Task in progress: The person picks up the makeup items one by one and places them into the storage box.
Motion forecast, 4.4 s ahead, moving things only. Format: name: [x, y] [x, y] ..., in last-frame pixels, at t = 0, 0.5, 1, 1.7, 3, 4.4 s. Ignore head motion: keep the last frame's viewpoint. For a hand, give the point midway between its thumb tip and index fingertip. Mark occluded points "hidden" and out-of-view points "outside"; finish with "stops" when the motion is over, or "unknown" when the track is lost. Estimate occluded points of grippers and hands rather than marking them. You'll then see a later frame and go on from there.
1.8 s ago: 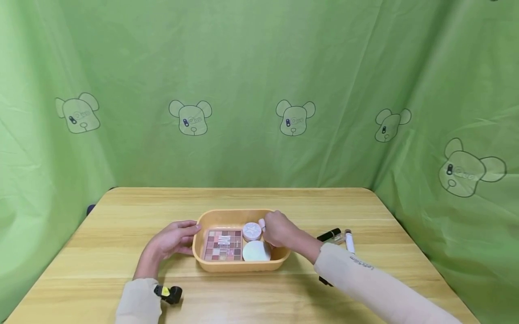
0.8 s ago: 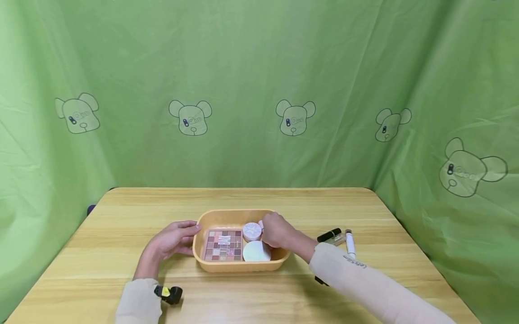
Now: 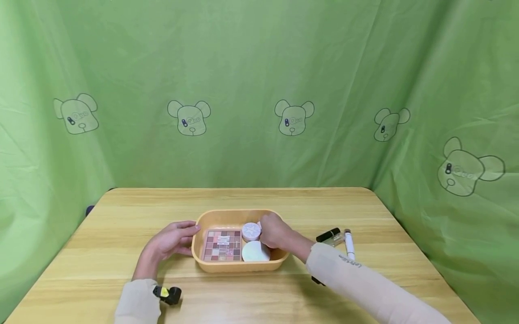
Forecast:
right hand: [277, 234] [277, 235] [277, 235] [279, 231] [297, 210] [340, 223]

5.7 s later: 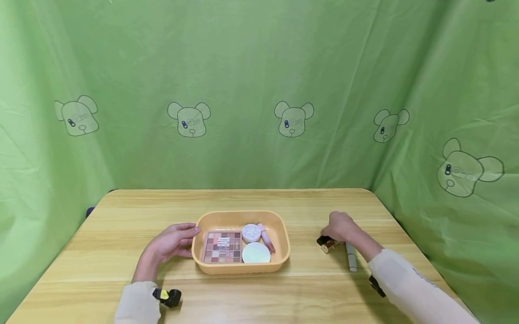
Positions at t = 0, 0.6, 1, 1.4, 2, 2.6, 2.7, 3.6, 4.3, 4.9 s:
black lipstick with gold band: [324, 238] [322, 239] [320, 238] [317, 235] [316, 234] [316, 234] [316, 235] [317, 233] [315, 229] [313, 224]
right hand: [339, 233] [333, 232] [332, 233] [330, 230] [329, 229] [329, 230] [329, 230] [330, 229] [327, 221] [322, 217]

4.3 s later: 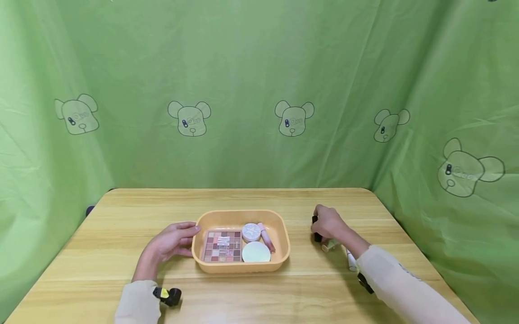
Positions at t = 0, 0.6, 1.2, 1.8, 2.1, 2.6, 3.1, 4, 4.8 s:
black lipstick with gold band: [315, 229] [313, 224] [301, 221] [292, 220] [287, 220] [280, 221] [273, 224] hidden hidden
right hand: [327, 221] [322, 216] [311, 214] [303, 212] [297, 213] [290, 214] [284, 218] [278, 225] [277, 227]

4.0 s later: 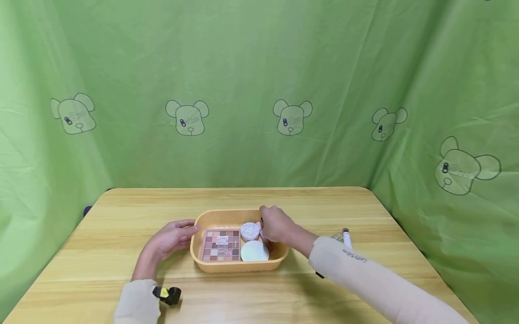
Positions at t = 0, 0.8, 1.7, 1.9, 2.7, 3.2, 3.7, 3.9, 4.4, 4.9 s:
right hand: [277, 224] [275, 226] [276, 227] [276, 229] [277, 221] [284, 212] [295, 209] [301, 209] [317, 216] [329, 219]

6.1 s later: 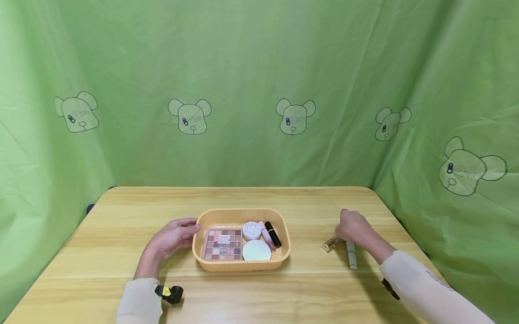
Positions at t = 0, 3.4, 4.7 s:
white makeup stick with brown tip: [351, 249] [346, 236] [299, 212]
right hand: [356, 226] [356, 229] [318, 211]

